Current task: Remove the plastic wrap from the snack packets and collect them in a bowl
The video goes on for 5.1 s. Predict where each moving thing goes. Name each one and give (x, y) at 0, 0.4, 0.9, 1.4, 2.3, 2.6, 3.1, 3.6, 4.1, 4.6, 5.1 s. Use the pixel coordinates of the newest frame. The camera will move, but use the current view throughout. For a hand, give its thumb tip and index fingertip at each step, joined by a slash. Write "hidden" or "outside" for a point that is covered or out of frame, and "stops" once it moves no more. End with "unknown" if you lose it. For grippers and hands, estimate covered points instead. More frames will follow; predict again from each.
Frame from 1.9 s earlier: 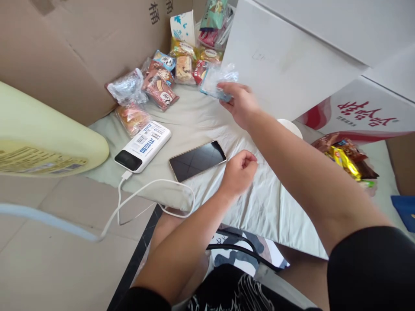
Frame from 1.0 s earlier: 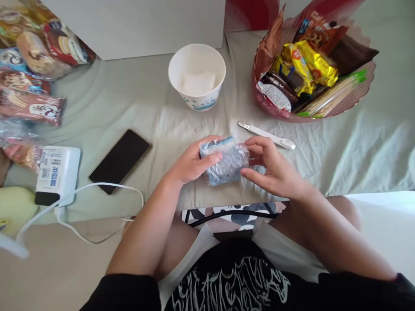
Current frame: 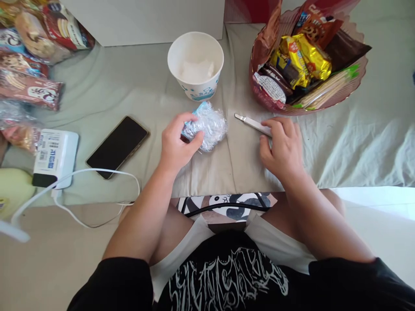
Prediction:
stack of blue snack packets: (220, 127) (209, 126) (211, 126) (212, 127) (226, 144) (224, 140) (225, 137) (225, 140) stops
clear plastic wrap: (222, 127) (212, 126) (214, 126) (214, 127) (208, 136) (222, 137) (218, 137) (214, 150) (218, 163) (218, 160) (225, 165)
white utility knife: (261, 128) (260, 133) (231, 139) (260, 155) (269, 131) stops
right hand: (261, 138)/(259, 127) (260, 140)/(251, 130) (239, 148)/(227, 139) (264, 157)/(252, 152) (249, 155)/(230, 151) (272, 145)/(268, 146) (262, 145)/(262, 131) (259, 183)/(247, 179) (256, 160)/(247, 145) (260, 150)/(254, 140) (229, 163)/(221, 150)

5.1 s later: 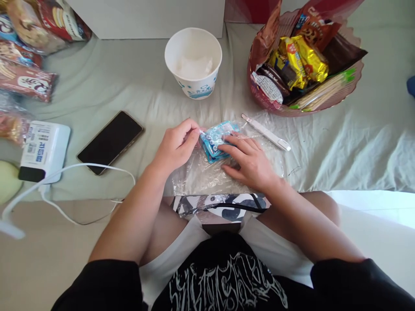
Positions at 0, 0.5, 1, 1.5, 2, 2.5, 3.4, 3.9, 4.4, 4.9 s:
stack of blue snack packets: (219, 141) (218, 143) (220, 141) (230, 133) (228, 139) (245, 118) (287, 68) (282, 60) (278, 65) (279, 75)
clear plastic wrap: (220, 164) (213, 162) (211, 162) (220, 161) (226, 162) (232, 155) stops
left hand: (203, 132)/(198, 139) (191, 127)/(186, 132) (192, 128)/(189, 132) (205, 127)/(198, 133) (211, 129)/(201, 136) (202, 120)/(194, 125) stops
right hand: (224, 163)/(217, 149) (222, 160)/(218, 144) (225, 159)/(220, 138) (236, 147)/(228, 132) (231, 146)/(224, 132) unknown

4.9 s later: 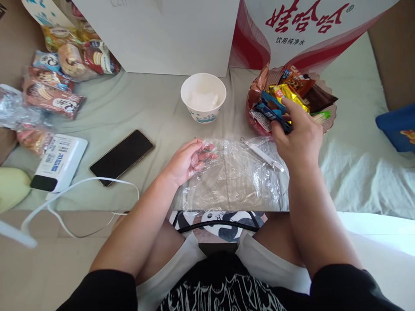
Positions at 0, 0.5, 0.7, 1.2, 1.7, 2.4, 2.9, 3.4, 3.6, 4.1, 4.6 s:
stack of blue snack packets: (272, 110) (275, 109) (265, 104) (273, 98) (270, 102) (274, 109) (270, 105) (276, 101) (280, 102) (282, 101) (281, 105)
clear plastic wrap: (233, 175) (235, 176) (234, 177) (203, 155) (209, 146) (205, 150) stops
left hand: (207, 144)/(202, 148) (208, 144)/(202, 147) (207, 144)/(201, 148) (199, 147)/(194, 150) (204, 147)/(199, 150) (201, 147)/(197, 150) (199, 145)/(195, 149) stops
right hand: (274, 122)/(271, 104) (279, 122)/(281, 86) (268, 114)/(266, 90) (277, 110)/(274, 78) (269, 114)/(259, 77) (284, 115)/(278, 111) (271, 115)/(276, 113) (275, 99)/(279, 99) (294, 99)/(292, 93) (296, 89)/(292, 70) unknown

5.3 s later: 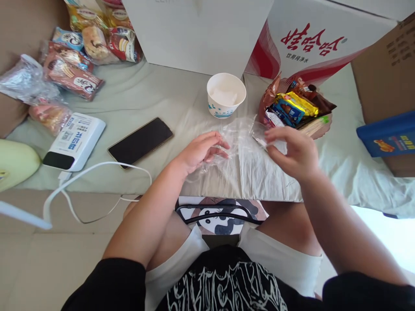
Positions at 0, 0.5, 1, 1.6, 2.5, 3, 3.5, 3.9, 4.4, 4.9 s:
clear plastic wrap: (233, 151) (223, 167) (222, 158) (237, 145) (233, 160) (232, 159) (231, 156) (230, 156) (234, 157) (234, 160)
left hand: (228, 140)/(220, 145) (191, 122)/(189, 120) (226, 158)/(230, 148) (212, 170)/(214, 175) (209, 148)/(201, 150) (206, 149)/(198, 153) (191, 140)/(190, 147) (191, 140)/(193, 148) (202, 141)/(197, 143) (199, 140)/(194, 138)
right hand: (264, 149)/(260, 141) (279, 166)/(280, 166) (254, 179)/(258, 184) (271, 158)/(276, 162) (265, 148)/(259, 154) (264, 148)/(262, 149) (270, 147)/(265, 153) (269, 148)/(263, 152) (272, 147)/(273, 148) (273, 147)/(276, 149)

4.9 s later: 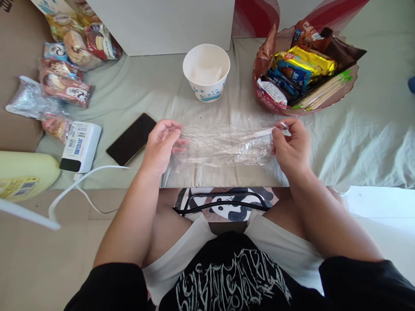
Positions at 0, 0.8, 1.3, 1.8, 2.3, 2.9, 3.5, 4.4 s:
clear plastic wrap: (224, 147) (230, 146) (223, 151) (227, 155) (218, 146) (220, 137) (226, 161) (224, 146)
left hand: (181, 131)/(178, 129) (188, 163)/(195, 161) (172, 151)/(179, 147) (199, 149)/(196, 132) (169, 117)/(194, 110) (218, 139)/(218, 132) (214, 142)/(208, 148) (205, 128)/(202, 128)
right hand: (270, 127)/(275, 128) (273, 132)/(276, 127) (267, 148)/(265, 138) (249, 156)/(249, 136) (232, 147)/(236, 148) (230, 144)/(229, 133) (237, 140)/(240, 143) (244, 134)/(244, 115)

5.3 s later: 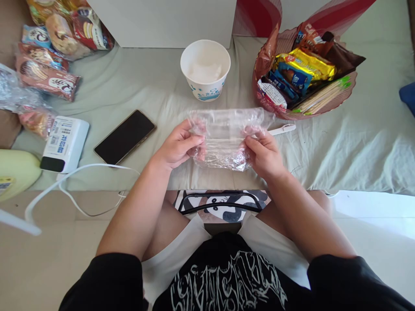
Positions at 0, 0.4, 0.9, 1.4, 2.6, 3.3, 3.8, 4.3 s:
clear plastic wrap: (225, 138) (224, 145) (236, 129) (226, 140) (244, 108) hidden hidden hidden
left hand: (208, 140)/(204, 133) (208, 145)/(203, 141) (205, 127)/(196, 122) (226, 147)/(227, 148) (200, 124)/(201, 131) (193, 121)/(193, 131) (140, 106)/(139, 122) (147, 124)/(132, 135)
right hand: (241, 137)/(240, 137) (246, 135)/(246, 146) (242, 138)/(249, 142) (226, 148)/(225, 152) (249, 107)/(256, 109) unknown

